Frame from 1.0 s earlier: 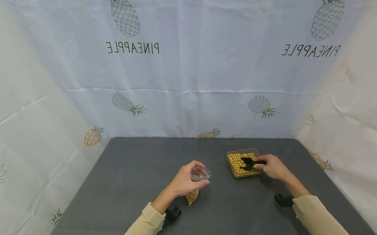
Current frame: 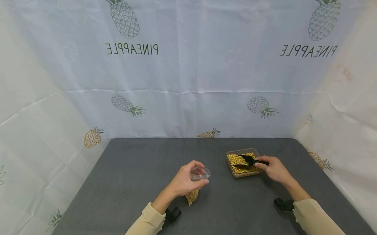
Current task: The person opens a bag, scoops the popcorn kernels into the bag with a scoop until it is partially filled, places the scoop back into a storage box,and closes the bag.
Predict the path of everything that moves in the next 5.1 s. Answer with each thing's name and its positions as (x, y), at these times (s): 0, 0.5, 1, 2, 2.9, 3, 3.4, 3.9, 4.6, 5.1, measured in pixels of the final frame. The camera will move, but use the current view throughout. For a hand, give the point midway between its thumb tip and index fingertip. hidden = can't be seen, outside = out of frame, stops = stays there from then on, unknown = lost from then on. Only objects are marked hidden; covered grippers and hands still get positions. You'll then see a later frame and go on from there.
black plastic scoop: (249, 161) (249, 160) (250, 160) (250, 158) (239, 161) (237, 161) (231, 161) (226, 163) (221, 167) (219, 168)
right hand: (256, 164) (257, 164) (259, 162) (260, 161) (249, 162) (247, 162) (241, 162) (236, 163) (231, 166) (229, 167)

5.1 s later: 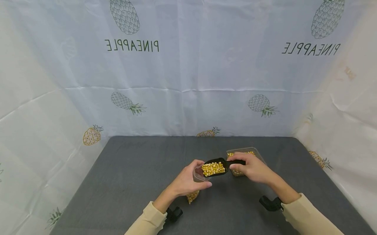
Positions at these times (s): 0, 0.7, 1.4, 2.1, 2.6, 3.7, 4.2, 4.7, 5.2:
black plastic scoop: (219, 167) (217, 168) (217, 169) (212, 170) (211, 169) (211, 170) (213, 170) (218, 169) (226, 168)
right hand: (229, 165) (227, 166) (226, 167) (221, 169) (219, 169) (219, 171) (221, 171) (226, 171) (235, 169)

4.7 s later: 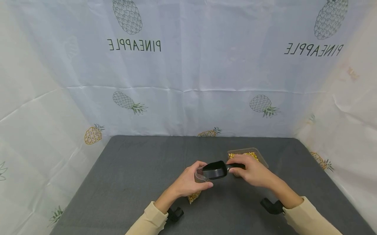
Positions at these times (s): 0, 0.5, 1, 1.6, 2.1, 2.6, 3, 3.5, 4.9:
black plastic scoop: (219, 170) (227, 168) (237, 167) (250, 163) (259, 161) (263, 160) (264, 160) (261, 162) (256, 163)
right hand: (228, 171) (237, 169) (247, 167) (261, 165) (269, 163) (274, 162) (274, 162) (270, 163) (264, 165)

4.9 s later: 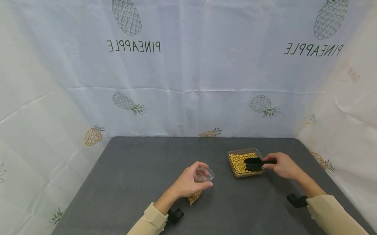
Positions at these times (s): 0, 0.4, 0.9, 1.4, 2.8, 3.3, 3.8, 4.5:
black plastic scoop: (257, 164) (257, 164) (255, 163) (252, 163) (248, 163) stops
right hand: (265, 166) (264, 166) (263, 166) (258, 166) (254, 165) stops

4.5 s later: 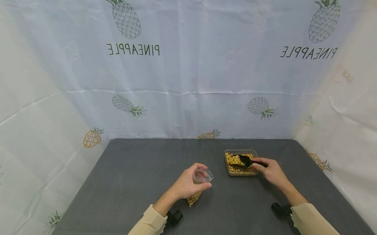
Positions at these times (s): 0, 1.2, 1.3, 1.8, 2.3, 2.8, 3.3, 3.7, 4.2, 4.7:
black plastic scoop: (246, 161) (249, 158) (249, 158) (245, 159) (242, 159) (238, 160) (232, 163) (228, 166) (224, 168) (220, 170)
right hand: (254, 163) (258, 161) (258, 161) (256, 162) (253, 161) (248, 162) (242, 165) (238, 167) (234, 168) (230, 169)

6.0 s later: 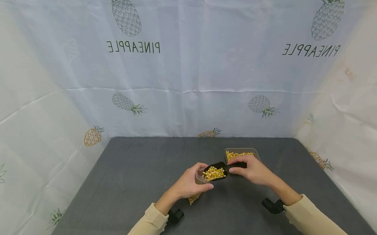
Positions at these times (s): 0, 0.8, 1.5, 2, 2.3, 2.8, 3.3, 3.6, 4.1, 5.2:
black plastic scoop: (220, 170) (215, 171) (213, 172) (218, 170) (224, 168) (237, 163) (248, 160) (255, 159) (261, 157) (259, 152)
right hand: (229, 170) (223, 172) (219, 173) (226, 171) (233, 168) (247, 163) (259, 160) (264, 160) (271, 158) (266, 152)

